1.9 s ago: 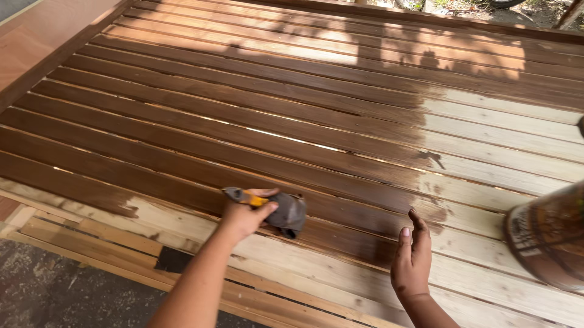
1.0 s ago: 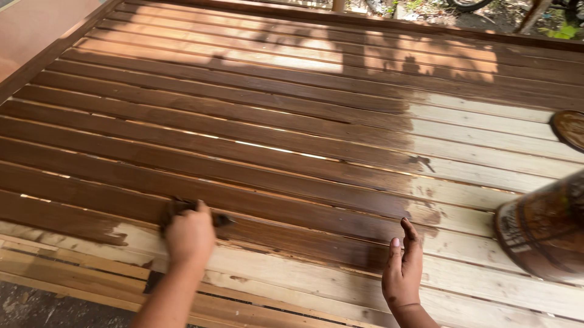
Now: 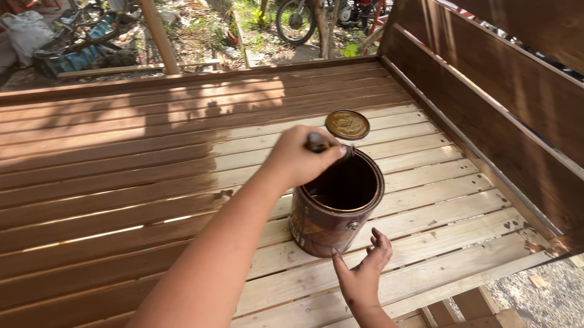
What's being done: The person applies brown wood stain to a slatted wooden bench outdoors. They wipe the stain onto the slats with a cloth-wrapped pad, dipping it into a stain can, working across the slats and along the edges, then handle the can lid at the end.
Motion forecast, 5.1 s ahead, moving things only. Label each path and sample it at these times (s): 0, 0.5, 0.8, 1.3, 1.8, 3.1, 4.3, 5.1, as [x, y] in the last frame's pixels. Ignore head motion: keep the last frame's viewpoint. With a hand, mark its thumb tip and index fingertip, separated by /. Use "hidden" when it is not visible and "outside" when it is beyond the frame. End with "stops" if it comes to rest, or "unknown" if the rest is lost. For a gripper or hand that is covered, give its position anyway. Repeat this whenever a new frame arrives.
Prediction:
cloth-wrapped brush with yellow handle: [327, 149] [348, 195] [343, 177] [284, 185] [166, 256] outside outside outside
left hand: [339, 160]/[334, 153] [348, 212]/[347, 204] [348, 184]/[346, 181] [262, 184]/[275, 187] [131, 263]/[149, 256] outside outside outside
right hand: [334, 252]/[375, 230] [325, 257]/[369, 224] [327, 257]/[369, 229] [330, 269]/[361, 240] [277, 289]/[294, 255] [213, 314]/[226, 288] outside/[106, 317] outside/[108, 314]

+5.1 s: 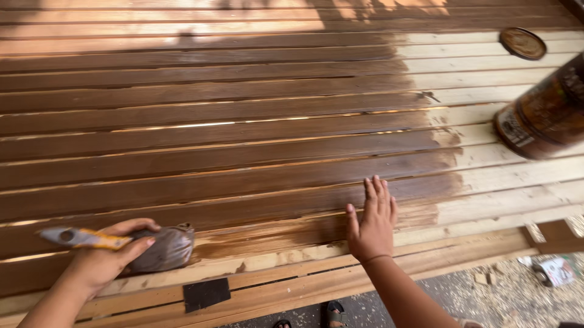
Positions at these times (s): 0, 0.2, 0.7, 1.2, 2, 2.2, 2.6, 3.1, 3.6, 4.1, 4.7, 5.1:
cloth-wrapped brush with yellow handle: [130, 244] [174, 238] [162, 230] [242, 216] [183, 237] [304, 232] [162, 238] [271, 228] [275, 224] [164, 241] [315, 211] [74, 240]
left hand: [157, 241]/[162, 231] [191, 231]/[193, 222] [182, 229]/[184, 220] [248, 216]/[249, 207] [197, 249]/[186, 238] [301, 232]/[299, 224] [191, 236]/[195, 223] [280, 230]/[282, 219] [282, 225]/[282, 215] [191, 240]/[193, 231] [325, 216]/[327, 208] [106, 234]/[105, 227]
right hand: [351, 204]/[368, 178] [346, 207]/[367, 181] [350, 206]/[368, 180] [356, 203]/[371, 179] [353, 204]/[368, 179] [353, 203]/[368, 179] [352, 205]/[367, 180] [352, 206]/[369, 183] [351, 205]/[369, 182] [350, 207]/[366, 182] [357, 206]/[371, 183] [375, 176]/[384, 160]

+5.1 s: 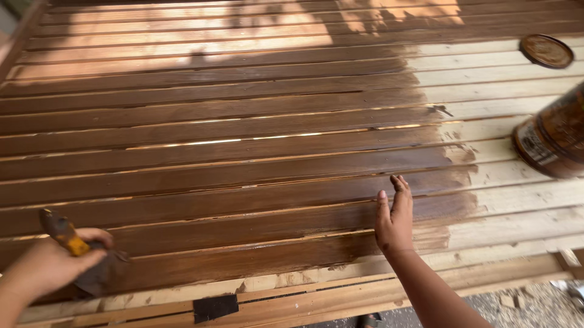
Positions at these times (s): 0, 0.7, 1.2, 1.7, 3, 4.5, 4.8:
cloth-wrapped brush with yellow handle: [87, 253] [359, 215] [274, 226] [265, 219] [57, 229] [458, 224] [333, 231]
left hand: [117, 248]/[116, 241] [371, 219]/[362, 214] [279, 214]/[276, 211] [278, 225]/[264, 214] [76, 224]/[65, 216] [469, 237]/[459, 223] [343, 244]/[336, 232]
right hand: [382, 194]/[392, 177] [410, 162]/[408, 142] [413, 165]/[411, 147] [428, 170]/[426, 154] [382, 173]/[381, 158] [538, 215]/[538, 199] [482, 220]/[482, 203]

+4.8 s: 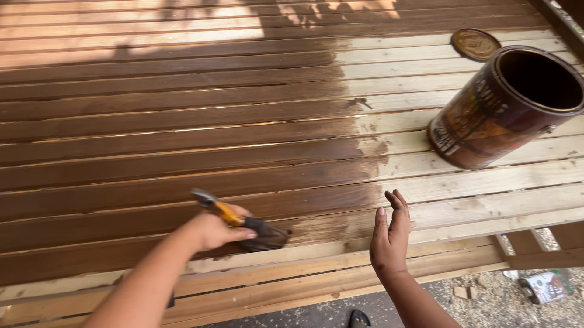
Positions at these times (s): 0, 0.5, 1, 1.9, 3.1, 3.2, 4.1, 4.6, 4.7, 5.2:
cloth-wrapped brush with yellow handle: [246, 223] [51, 227] [330, 218] [507, 97] [473, 89] [454, 97] [297, 214] [337, 209] [354, 207] [479, 198]
left hand: [253, 237]/[252, 225] [75, 237]/[64, 229] [333, 213]/[325, 211] [516, 106]/[505, 98] [444, 86]/[454, 88] [425, 93]/[434, 98] [298, 208]/[296, 204] [352, 205]/[350, 204] [371, 204]/[367, 204] [497, 193]/[491, 193]
right hand: [382, 209]/[387, 194] [346, 210]/[351, 194] [412, 194]/[430, 176] [451, 174]/[495, 152] [449, 172]/[492, 153] [447, 176]/[489, 158] [429, 214]/[464, 195] [472, 214]/[506, 197] [481, 212]/[515, 196] [523, 212]/[561, 199]

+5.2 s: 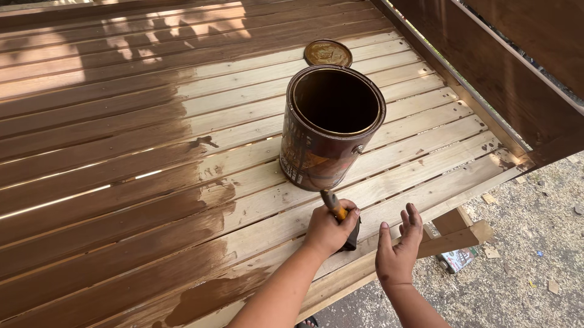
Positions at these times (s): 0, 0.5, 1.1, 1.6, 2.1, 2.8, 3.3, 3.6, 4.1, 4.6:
cloth-wrapped brush with yellow handle: [342, 220] [246, 262] [118, 318] [156, 301] outside outside outside outside outside outside
left hand: [355, 212]/[353, 211] [255, 265]/[255, 259] [136, 316]/[139, 306] [169, 305]/[172, 294] outside/[77, 314] outside/[70, 321] outside outside outside outside
right hand: [384, 224]/[411, 204] [336, 230]/[357, 207] [264, 246]/[284, 219] [270, 241]/[290, 215] [215, 265]/[233, 233] [211, 267]/[228, 234] [189, 243]/[204, 211] [131, 233]/[135, 197] [85, 243]/[77, 205] [42, 262]/[33, 224]

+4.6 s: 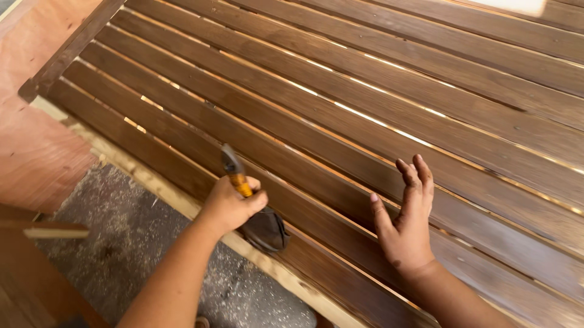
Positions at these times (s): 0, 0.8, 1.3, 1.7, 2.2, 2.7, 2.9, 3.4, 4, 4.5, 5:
cloth-wrapped brush with yellow handle: [251, 200] [201, 171] [171, 147] [212, 173] [362, 272] [380, 275] [265, 197] [352, 252] outside [454, 325] outside
left hand: [267, 196]/[260, 193] [218, 168]/[211, 175] [183, 137]/[176, 142] [221, 167]/[215, 176] [377, 272]/[369, 266] [390, 270]/[385, 285] [279, 189]/[271, 200] [366, 250]/[357, 249] outside [459, 308]/[452, 313] outside
right hand: [376, 195]/[400, 162] [350, 180]/[371, 148] [359, 194]/[381, 160] [383, 204]/[408, 171] [451, 252]/[484, 218] [522, 288]/[557, 259] [537, 314]/[581, 289] outside outside outside outside

